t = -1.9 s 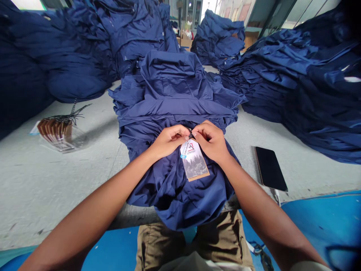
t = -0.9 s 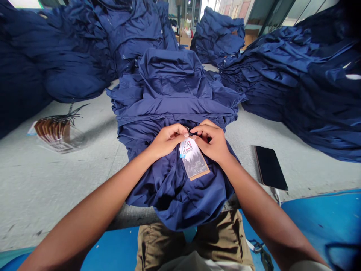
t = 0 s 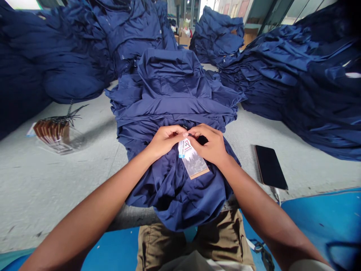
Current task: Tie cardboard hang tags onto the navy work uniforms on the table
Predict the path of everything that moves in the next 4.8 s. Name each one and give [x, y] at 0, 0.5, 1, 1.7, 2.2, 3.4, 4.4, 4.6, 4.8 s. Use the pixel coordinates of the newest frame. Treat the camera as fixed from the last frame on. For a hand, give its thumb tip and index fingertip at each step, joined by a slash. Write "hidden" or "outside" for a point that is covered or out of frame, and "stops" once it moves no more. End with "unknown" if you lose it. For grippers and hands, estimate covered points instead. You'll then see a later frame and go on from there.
right hand: [191, 137]/[188, 136] [194, 141]/[194, 141] [193, 141]/[193, 141] [191, 139]/[190, 139] [192, 140]/[193, 139] [191, 138]/[190, 138] [196, 138]/[193, 142] [198, 138]/[197, 143] [198, 136]/[200, 143]

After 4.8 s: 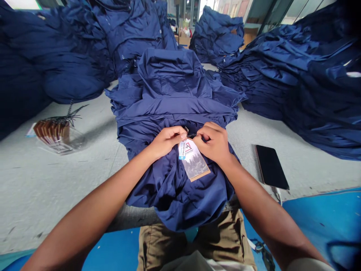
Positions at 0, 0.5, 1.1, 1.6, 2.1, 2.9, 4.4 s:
cardboard hang tag with black string: [194, 161] [194, 162] [197, 164] [189, 150] hidden hidden hidden
navy work uniform: [180, 186] [180, 186] [181, 191] [193, 183] [169, 74] [174, 88] [168, 97]
navy work uniform: hidden hidden hidden hidden [177, 162] [177, 162] [178, 172]
left hand: [191, 135]/[184, 142] [191, 145]/[189, 146] [171, 257]/[150, 241] [142, 167]/[152, 163] [117, 24]/[115, 32] [168, 64]/[166, 48] [161, 185]/[152, 175]
right hand: [199, 136]/[201, 143] [201, 141]/[201, 147] [221, 186]/[224, 176] [248, 162]/[242, 159] [206, 39]/[207, 46] [180, 52]/[183, 40] [182, 176]/[181, 167]

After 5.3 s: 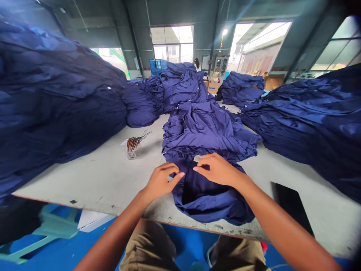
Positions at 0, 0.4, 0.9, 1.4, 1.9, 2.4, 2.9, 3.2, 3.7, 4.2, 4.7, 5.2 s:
cardboard hang tag with black string: hidden hidden hidden [135, 152] [144, 139] [197, 170] [210, 178] stops
left hand: [181, 174]/[179, 177] [138, 154]/[133, 145] [138, 160]/[137, 147] [137, 159]/[133, 147] [141, 158]/[136, 147] [181, 161]/[184, 152] [197, 160]/[197, 161] [203, 157]/[203, 156] [199, 159]/[200, 159] [198, 158]/[199, 158] [201, 162]/[203, 162] [199, 153]/[201, 154]
right hand: [194, 168]/[199, 174] [144, 158]/[147, 155] [135, 154]/[136, 149] [133, 152]/[136, 144] [146, 137]/[146, 130] [201, 156]/[187, 159] [214, 159]/[208, 154] [204, 158]/[202, 156] [205, 161]/[205, 164] [209, 161]/[210, 164] [207, 160]/[205, 160] [208, 158]/[208, 162]

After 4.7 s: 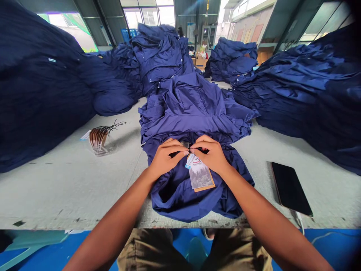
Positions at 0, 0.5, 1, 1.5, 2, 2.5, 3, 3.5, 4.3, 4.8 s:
cardboard hang tag with black string: [200, 172] [199, 173] [198, 171] [197, 173] [196, 173] [193, 170] [193, 169] [193, 169] [193, 170] [193, 164]
left hand: [186, 152]/[189, 152] [184, 141]/[187, 141] [183, 136]/[187, 138] [183, 142]/[187, 140] [185, 139]/[183, 139] [182, 139]/[183, 140] [180, 142]/[182, 142] [183, 138]/[184, 141] [185, 136]/[186, 135] [180, 130]/[180, 132]
right hand: [194, 149]/[191, 149] [195, 146]/[195, 151] [191, 146]/[193, 153] [190, 147]/[193, 154] [189, 149]/[191, 155] [187, 144]/[188, 150] [188, 144]/[187, 149] [188, 145]/[187, 149] [189, 143]/[190, 144] [196, 141]/[195, 144]

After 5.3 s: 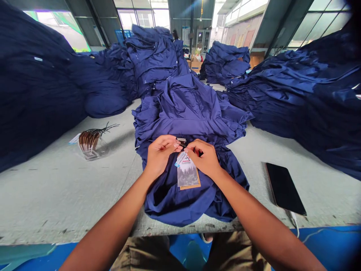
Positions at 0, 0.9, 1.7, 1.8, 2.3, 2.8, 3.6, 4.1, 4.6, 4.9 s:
cardboard hang tag with black string: [187, 170] [188, 172] [188, 173] [188, 173] [188, 169] [182, 168] [180, 160] [179, 154] [178, 158] [177, 159]
left hand: [181, 145]/[177, 140] [184, 150]/[180, 140] [190, 154]/[184, 142] [191, 156]/[186, 142] [188, 152]/[188, 144] [185, 156]/[186, 143] [186, 133]/[184, 135] [179, 128]/[180, 124] [182, 131]/[183, 132] [181, 131]/[182, 133]
right hand: [188, 149]/[189, 153] [187, 155]/[189, 160] [188, 149]/[187, 153] [189, 149]/[187, 152] [197, 141]/[196, 145] [198, 126]/[199, 129] [188, 119]/[190, 123] [181, 126]/[182, 131] [182, 129]/[179, 128] [181, 130]/[181, 132]

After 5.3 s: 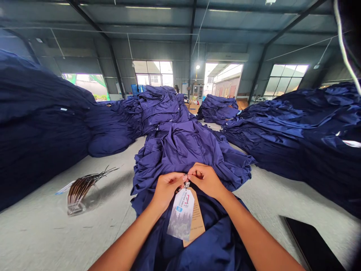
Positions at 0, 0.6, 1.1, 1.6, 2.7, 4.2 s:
left hand: [188, 177]/[187, 180] [186, 178]/[186, 179] [187, 182]/[187, 185] [190, 183]/[188, 186] [191, 183]/[189, 188] [192, 179]/[191, 184]

